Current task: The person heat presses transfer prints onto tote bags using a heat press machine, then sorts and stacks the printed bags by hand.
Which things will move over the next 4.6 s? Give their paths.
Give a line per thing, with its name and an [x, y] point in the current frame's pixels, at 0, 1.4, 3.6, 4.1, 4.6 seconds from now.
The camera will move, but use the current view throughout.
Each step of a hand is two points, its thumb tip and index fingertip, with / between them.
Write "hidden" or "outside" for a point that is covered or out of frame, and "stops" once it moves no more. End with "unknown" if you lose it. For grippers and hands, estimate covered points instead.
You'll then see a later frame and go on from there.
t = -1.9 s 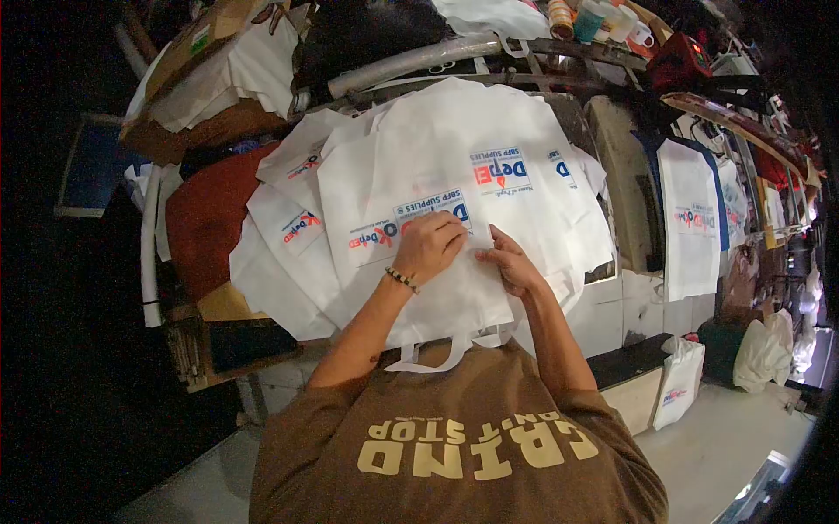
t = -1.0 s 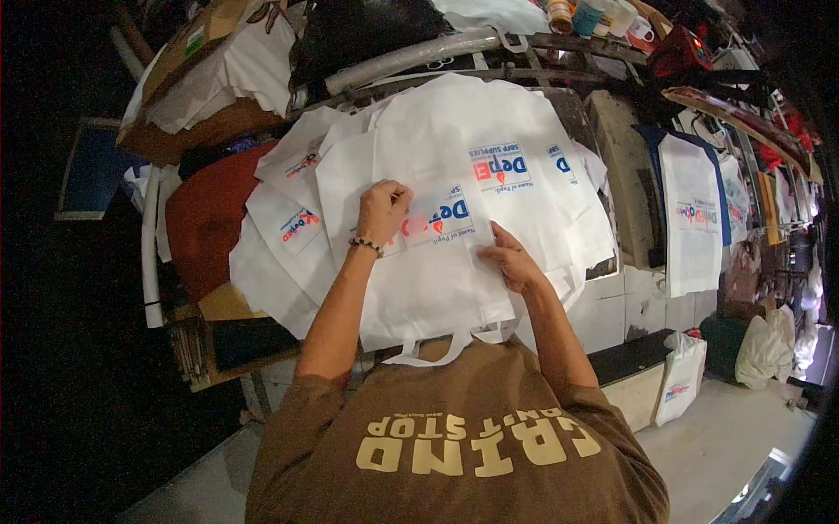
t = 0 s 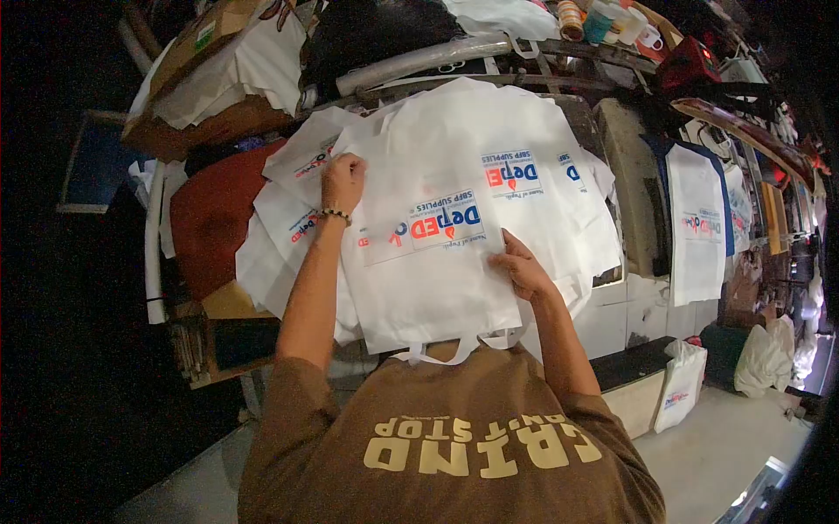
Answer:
white tote bag with DepED print: [426, 252] [692, 301] [697, 232] hidden hidden
left hand: [364, 161]/[361, 164] [257, 130]/[258, 117] unknown
right hand: [489, 256]/[484, 228] [683, 367]/[699, 347] [714, 269]/[711, 270] unknown

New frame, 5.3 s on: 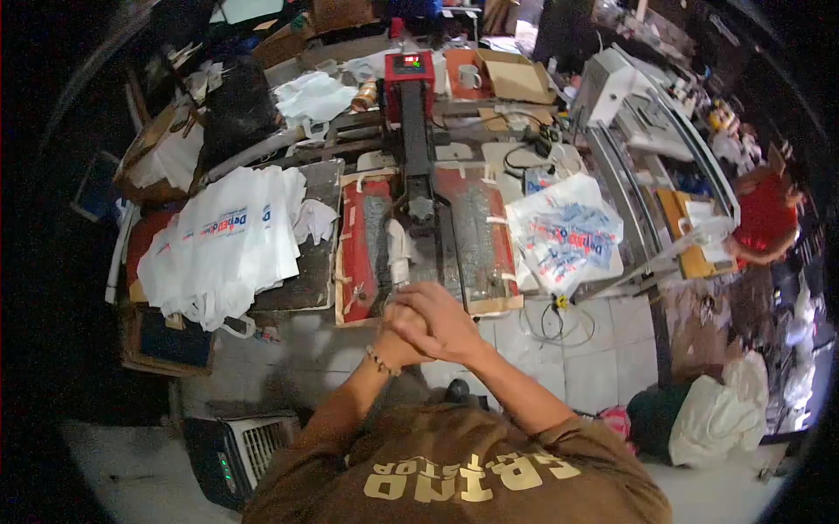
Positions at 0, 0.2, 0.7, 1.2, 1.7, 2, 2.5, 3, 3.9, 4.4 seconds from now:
left hand: [451, 332]/[437, 312] [446, 330]/[434, 314] [415, 207]/[396, 194] [422, 201]/[402, 194] stops
right hand: [400, 319]/[401, 299] [416, 303]/[417, 287] [387, 311]/[415, 313] [396, 331]/[427, 325] [405, 348]/[426, 321] stops

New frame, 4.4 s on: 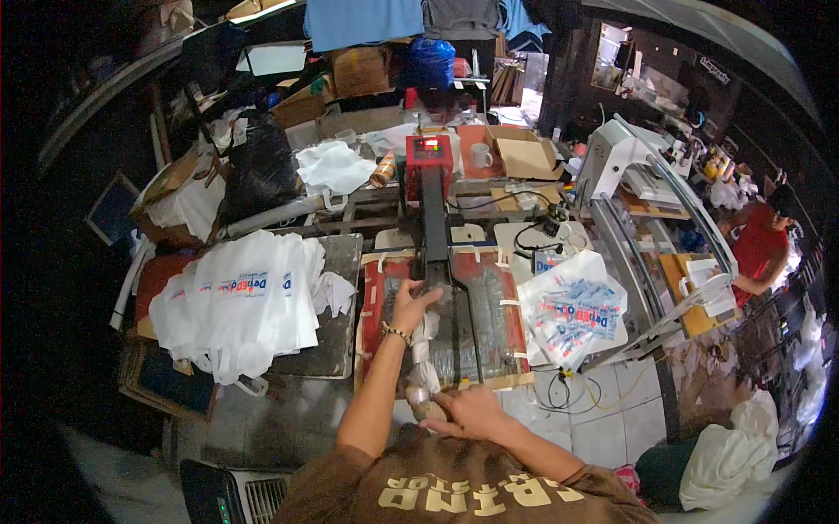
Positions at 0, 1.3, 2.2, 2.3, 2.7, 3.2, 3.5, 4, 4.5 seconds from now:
white tote bag with DepED print: hidden hidden [437, 321] [438, 319] [445, 318] [436, 320] [352, 305] [196, 275] [239, 285]
heat press upper platen with handle: [443, 318] [439, 317] [455, 211] [459, 209] [481, 202] [442, 193] stops
bunch of printed white tote bags: [246, 299] [246, 299] [246, 299] [246, 299] [246, 299] [246, 299] [246, 299] [257, 309] [267, 309]
left hand: [439, 289]/[422, 282] [442, 285]/[424, 280] [457, 323]/[446, 299] [457, 323]/[446, 299] [450, 314]/[435, 288] [406, 330]/[390, 319] [338, 301]/[328, 291] [217, 296]/[217, 293] [240, 301]/[232, 301]
right hand: [425, 422]/[442, 398] [424, 421]/[448, 405] outside outside outside [522, 303]/[503, 248] [450, 330]/[452, 320] [284, 280]/[301, 282] [290, 282]/[308, 282]

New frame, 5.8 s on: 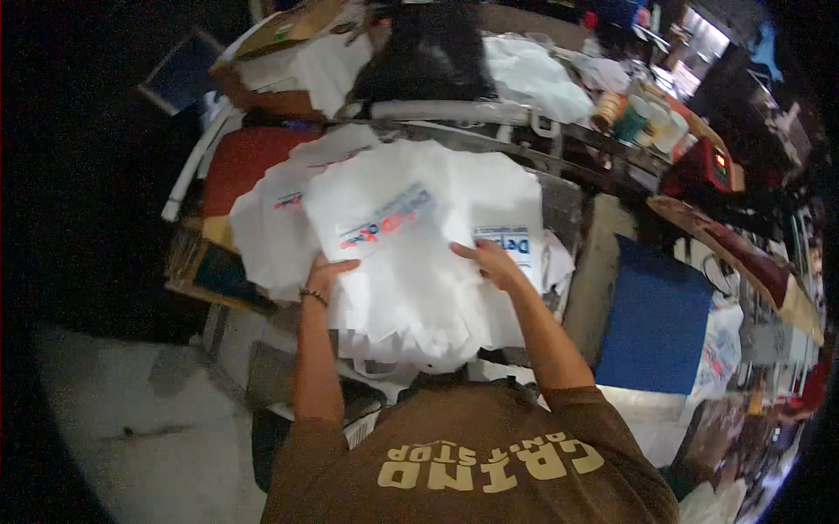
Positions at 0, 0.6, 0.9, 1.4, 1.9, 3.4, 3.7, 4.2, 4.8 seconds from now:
white tote bag with DepED print: [393, 246] [259, 160] [261, 181] [261, 181] hidden hidden hidden hidden hidden
bunch of printed white tote bags: [406, 269] [280, 199] [321, 243] stops
white tote bag with DepED print: [509, 255] [509, 255] [448, 252] [374, 205] [279, 196] [264, 186] [282, 187] [309, 207] [309, 207]
blank white tote bag: hidden hidden hidden [482, 282] [482, 282] [478, 241] [507, 242] [636, 362] [676, 359]
left hand: [359, 260]/[351, 241] [229, 172]/[212, 158] [394, 230]/[375, 204] [329, 189]/[311, 169] [325, 153]/[326, 139] [310, 205]/[309, 193] [339, 217]/[330, 194] [597, 335]/[592, 318] [650, 311]/[632, 291]
right hand: [452, 245]/[469, 242] [466, 218]/[489, 189] [489, 272]/[512, 236] [476, 224]/[482, 212] [509, 279]/[532, 258] [530, 256]/[543, 246] [554, 291]/[573, 282] [649, 411]/[650, 388] [684, 403]/[681, 391]

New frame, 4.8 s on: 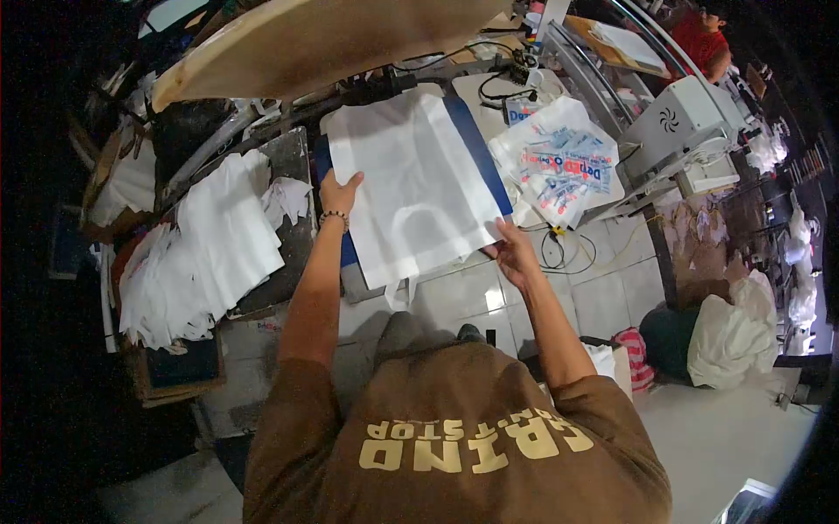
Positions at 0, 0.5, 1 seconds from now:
right hand: [490, 225]/[488, 215] [440, 239]/[457, 233] [481, 279]/[497, 280]

